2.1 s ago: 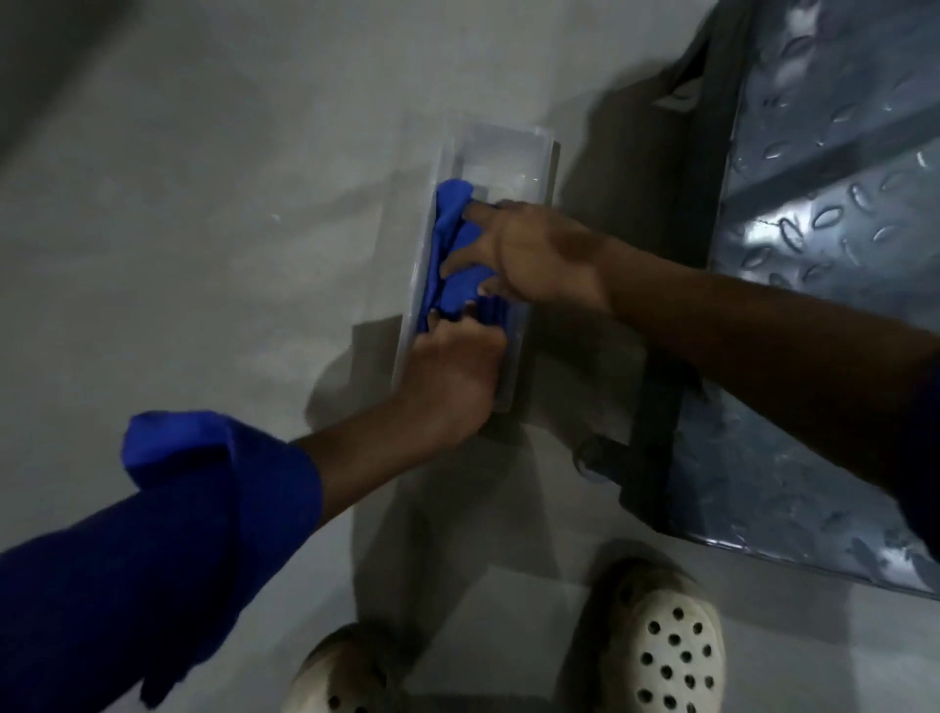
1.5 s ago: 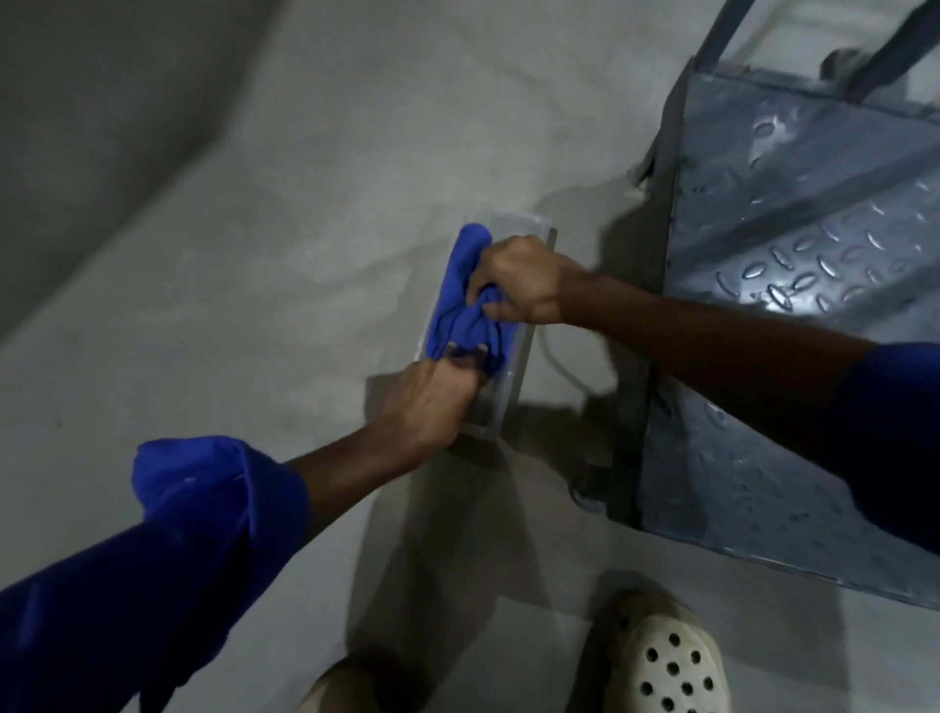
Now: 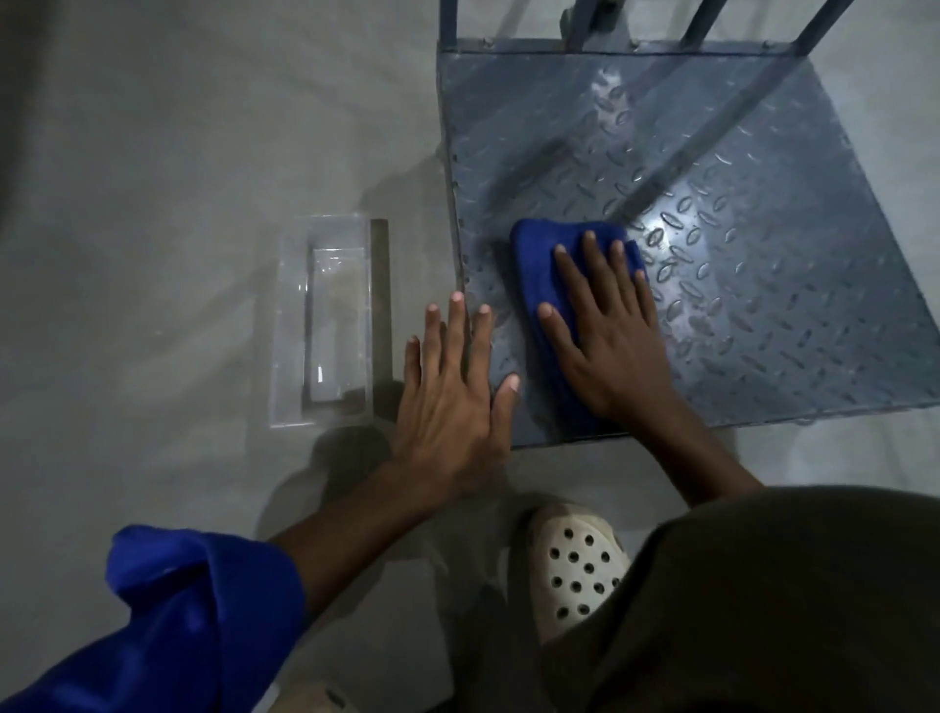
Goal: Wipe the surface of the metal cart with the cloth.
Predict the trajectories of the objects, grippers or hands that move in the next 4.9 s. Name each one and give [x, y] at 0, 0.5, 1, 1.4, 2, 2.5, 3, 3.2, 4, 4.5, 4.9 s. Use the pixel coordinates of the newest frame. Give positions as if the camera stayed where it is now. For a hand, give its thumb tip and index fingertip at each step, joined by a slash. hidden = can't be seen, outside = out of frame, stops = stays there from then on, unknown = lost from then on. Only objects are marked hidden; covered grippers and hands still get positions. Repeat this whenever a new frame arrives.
blue cloth: [583, 316] [609, 341] [585, 359] [652, 346] [576, 400] [584, 394] [617, 248] [586, 171] [511, 115] [503, 121] [507, 100]
left hand: [511, 368]/[479, 299] [490, 268]/[506, 221] [503, 241]/[524, 200] [495, 243]/[516, 204] [493, 248]/[513, 206] [491, 247]/[506, 204] [501, 241]/[482, 185] [506, 242]/[473, 187] [534, 247]/[486, 191] [533, 250]/[492, 194] [537, 245]/[496, 187]
right hand: [549, 302]/[567, 242] [560, 329]/[578, 270] [519, 361]/[545, 294] [606, 324]/[598, 274] [522, 418]/[506, 357] [532, 397]/[533, 332] [571, 233]/[573, 186] [538, 165]/[542, 120] [475, 136]/[452, 89] [469, 141]/[441, 104] [470, 110]/[450, 68]

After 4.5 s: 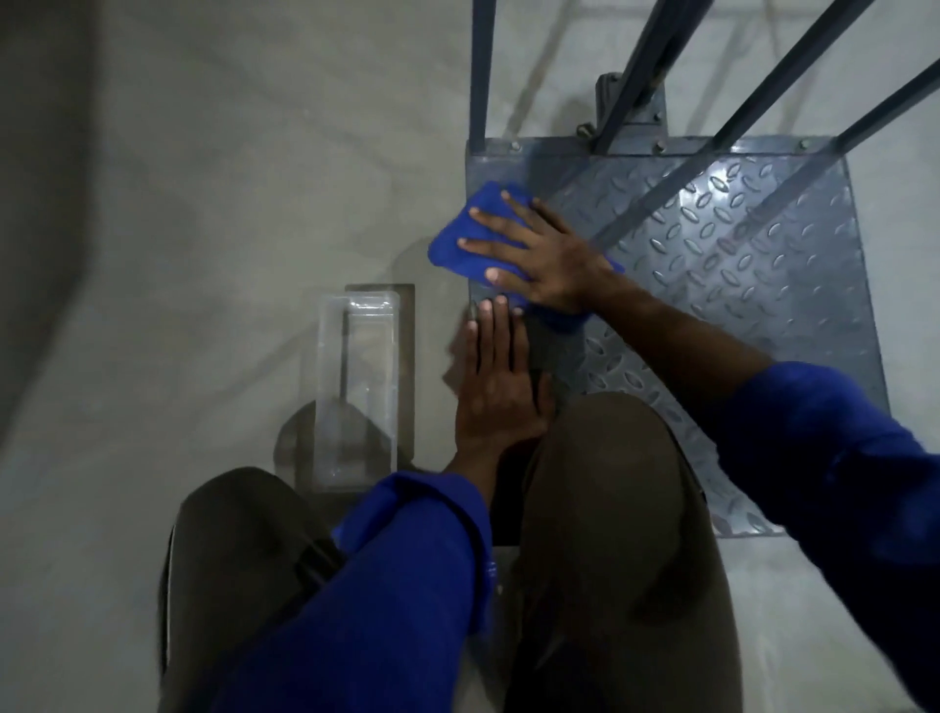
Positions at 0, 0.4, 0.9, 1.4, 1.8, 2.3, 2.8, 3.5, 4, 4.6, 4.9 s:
blue cloth: [521, 253] [528, 227] [545, 241] [565, 219] [595, 253] [526, 252] [594, 239] [559, 247] [567, 214] [638, 319] [598, 290]
right hand: [489, 266]/[466, 227] [493, 233]/[477, 188] [515, 251]/[499, 206] [527, 223]/[520, 175] [562, 252]/[555, 208] [497, 267]/[483, 225] [562, 222]/[580, 185] [521, 256]/[517, 210] [526, 209]/[525, 163] [604, 317]/[605, 270] [559, 290]/[559, 245]

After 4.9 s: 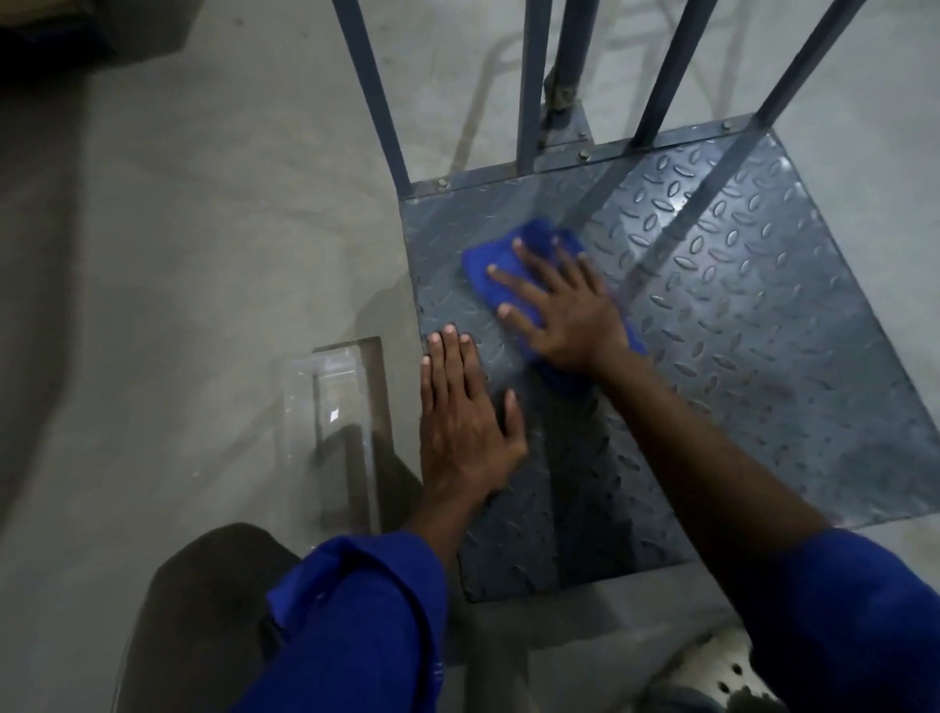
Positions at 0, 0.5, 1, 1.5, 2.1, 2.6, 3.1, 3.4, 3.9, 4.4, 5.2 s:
blue cloth: [546, 300] [548, 276] [585, 267] [658, 269] [661, 214] [701, 201] [686, 235] [750, 185] [688, 214] [636, 268] [592, 274]
left hand: [506, 388]/[458, 333] [498, 384]/[453, 330] [529, 367]/[477, 320] [586, 342]/[531, 295] [591, 301]/[529, 263] [615, 284]/[552, 247] [630, 280]/[565, 241] [630, 280]/[564, 242] [618, 294]/[562, 258] [584, 318]/[531, 283] [527, 389]/[471, 355]
right hand: [506, 307]/[499, 263] [510, 281]/[498, 242] [545, 271]/[535, 231] [616, 270]/[614, 228] [615, 212]/[618, 175] [652, 192]/[656, 155] [651, 233]/[640, 193] [707, 166]/[708, 135] [647, 205]/[647, 167] [603, 257]/[592, 221] [546, 269]/[543, 228]

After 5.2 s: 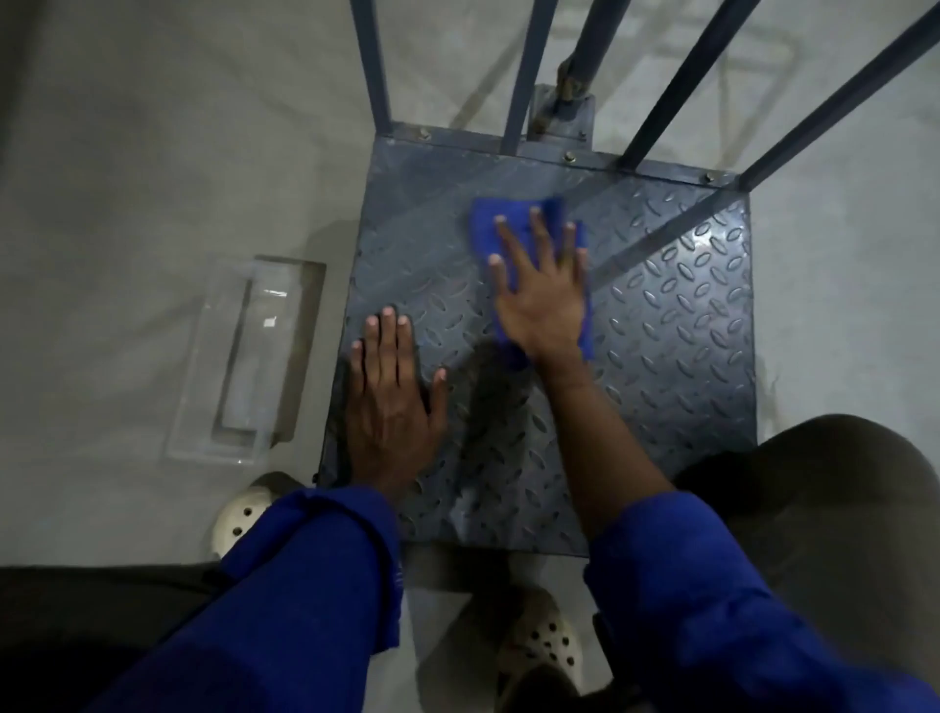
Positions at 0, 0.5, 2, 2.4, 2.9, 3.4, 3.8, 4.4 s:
blue cloth: [533, 276] [397, 301] [573, 344] [669, 250] [685, 280] [708, 397] [671, 437] [699, 385]
left hand: [435, 362]/[393, 315] [436, 385]/[380, 335] [521, 347]/[477, 290] [538, 342]/[504, 283] [539, 342]/[503, 285] [556, 349]/[528, 292] [544, 343]/[545, 295] [517, 362]/[506, 306]
right hand: [491, 257]/[504, 216] [362, 313]/[333, 278] [534, 337]/[540, 289] [633, 224]/[654, 190] [652, 258]/[674, 226] [687, 364]/[732, 350] [640, 403]/[677, 375] [672, 351]/[708, 325]

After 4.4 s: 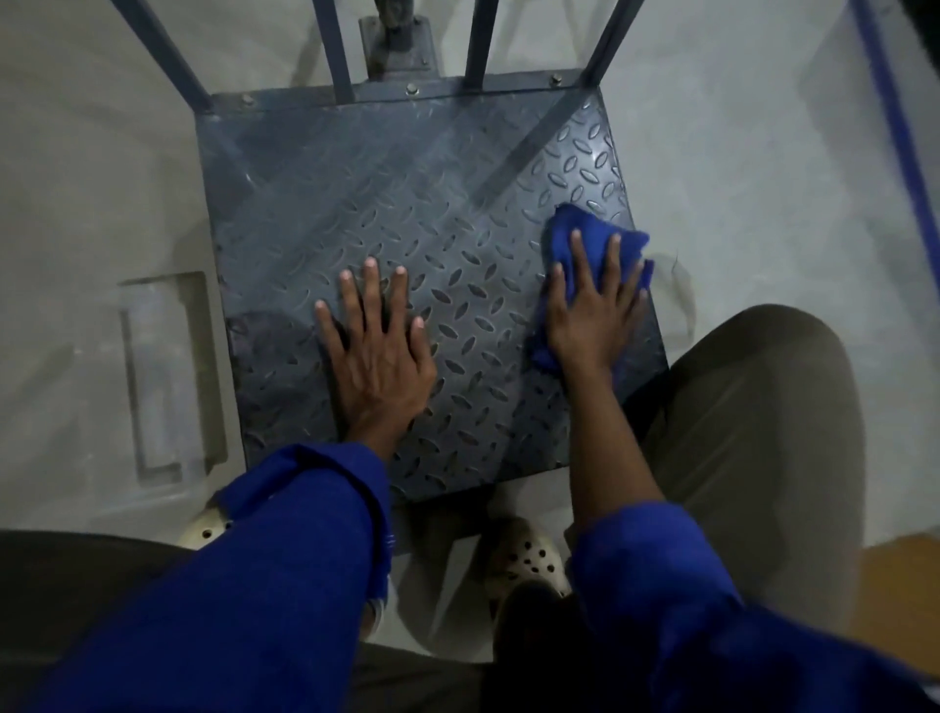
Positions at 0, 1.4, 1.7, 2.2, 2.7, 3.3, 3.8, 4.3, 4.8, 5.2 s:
blue cloth: [592, 287] [611, 301] [512, 376] [421, 321] [426, 286] [436, 331] [426, 330] [360, 363] [372, 366] [303, 323]
left hand: [415, 314]/[386, 262] [413, 309]/[389, 259] [369, 310]/[346, 260] [361, 311]/[330, 260] [356, 306]/[328, 256] [338, 307]/[326, 260] [331, 331]/[307, 286] [334, 418]/[274, 379] [330, 431]/[265, 400] [326, 434]/[254, 407]
right hand: [559, 261]/[586, 227] [580, 276]/[603, 244] [472, 360]/[485, 310] [380, 319]/[380, 273] [385, 274]/[392, 229] [397, 321]/[401, 271] [381, 332]/[378, 283] [328, 380]/[295, 344] [339, 390]/[309, 350] [276, 348]/[237, 310]

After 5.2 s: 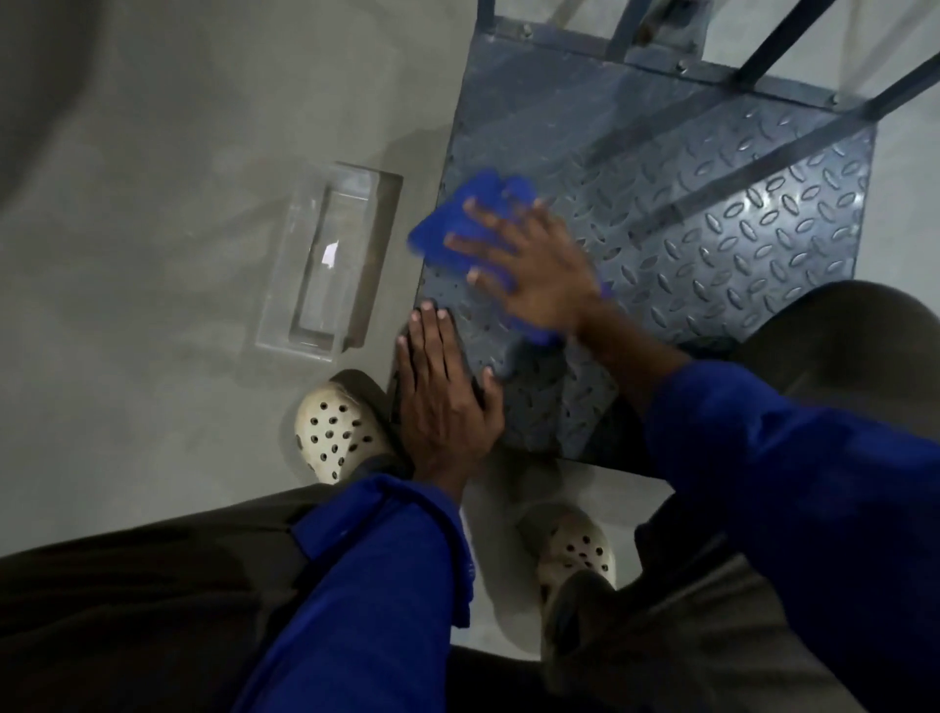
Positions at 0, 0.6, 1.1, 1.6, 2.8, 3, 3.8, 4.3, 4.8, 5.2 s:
blue cloth: [502, 253] [542, 244] [491, 263] [481, 272] [591, 339] [507, 390] [456, 380] [518, 364] [534, 373] [460, 409]
left hand: [479, 359]/[432, 310] [486, 376]/[444, 304] [437, 390]/[444, 318] [427, 392]/[437, 334] [441, 358]/[462, 293] [442, 312]/[489, 256] [495, 257]/[538, 231] [503, 265]/[531, 222] [503, 278]/[522, 222] [511, 265]/[536, 217]
right hand: [472, 266]/[453, 220] [505, 226]/[516, 184] [451, 253]/[457, 207] [438, 270]/[440, 223] [551, 311]/[579, 273] [470, 368]/[494, 324] [421, 352]/[445, 311] [490, 334]/[524, 299] [503, 344]/[534, 307] [428, 385]/[451, 345]

